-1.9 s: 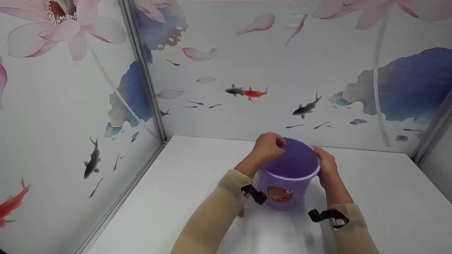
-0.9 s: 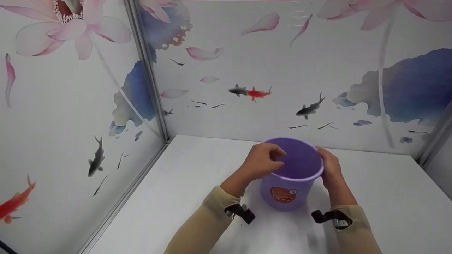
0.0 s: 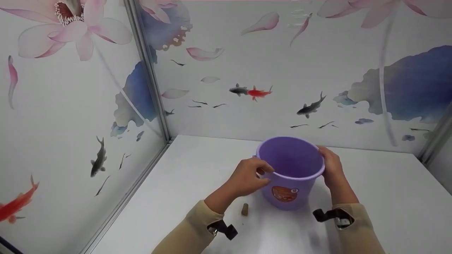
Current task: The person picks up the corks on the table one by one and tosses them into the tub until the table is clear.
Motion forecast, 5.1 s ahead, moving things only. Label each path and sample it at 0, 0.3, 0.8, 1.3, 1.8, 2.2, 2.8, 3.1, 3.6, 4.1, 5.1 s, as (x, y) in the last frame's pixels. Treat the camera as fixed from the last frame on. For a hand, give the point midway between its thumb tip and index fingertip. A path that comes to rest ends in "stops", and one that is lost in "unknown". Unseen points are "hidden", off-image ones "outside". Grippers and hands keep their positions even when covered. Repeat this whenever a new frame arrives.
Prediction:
left hand: (274, 176) (267, 179) (255, 185) (248, 189) (243, 197) (239, 195) (234, 193) (233, 194) (234, 197) (233, 199) (234, 201)

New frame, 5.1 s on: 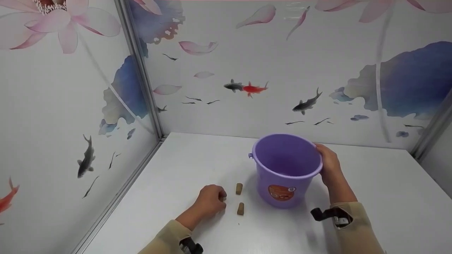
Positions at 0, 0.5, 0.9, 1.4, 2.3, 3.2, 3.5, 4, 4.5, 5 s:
small brown cork: (222, 199) (222, 199) (221, 199) (221, 199) (221, 199) (220, 186) (222, 181) (224, 173) (229, 167) (230, 164)
left hand: (229, 200) (228, 202) (228, 201) (228, 201) (228, 201) (227, 188) (229, 184) (231, 175) (236, 169) (237, 167)

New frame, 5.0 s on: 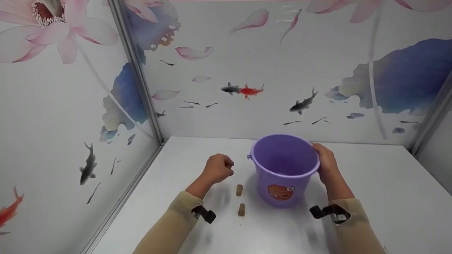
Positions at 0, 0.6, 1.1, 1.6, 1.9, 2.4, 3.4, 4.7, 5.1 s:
small brown cork: (229, 166) (231, 159) (233, 151) (234, 146) hidden hidden hidden hidden hidden
left hand: (236, 168) (238, 161) (239, 154) (240, 150) (242, 150) (246, 144) (249, 142) (268, 139) (268, 140)

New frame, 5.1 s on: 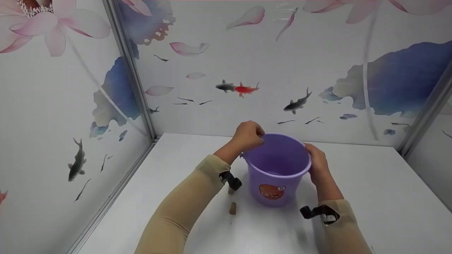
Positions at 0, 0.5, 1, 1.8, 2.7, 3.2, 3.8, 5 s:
left hand: (260, 140) (269, 140) (273, 141) (276, 142) (280, 144) (278, 146) (265, 152) (239, 157)

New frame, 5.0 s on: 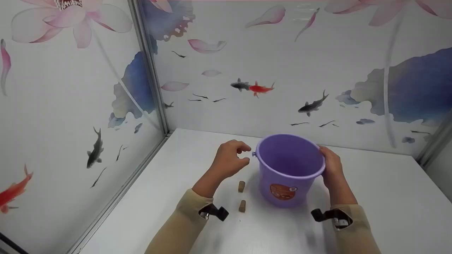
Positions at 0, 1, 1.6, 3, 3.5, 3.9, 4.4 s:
left hand: (251, 155) (248, 162) (249, 165) (248, 175) (249, 177) (250, 180) (250, 181)

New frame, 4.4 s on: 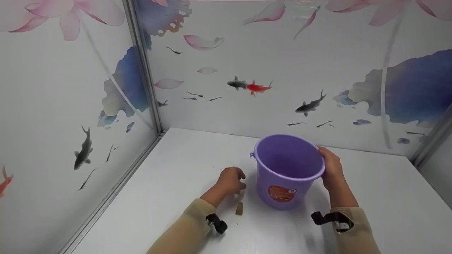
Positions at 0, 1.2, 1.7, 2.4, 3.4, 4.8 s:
small brown cork: (238, 191) hidden (242, 185) (242, 185) (242, 184) (239, 178)

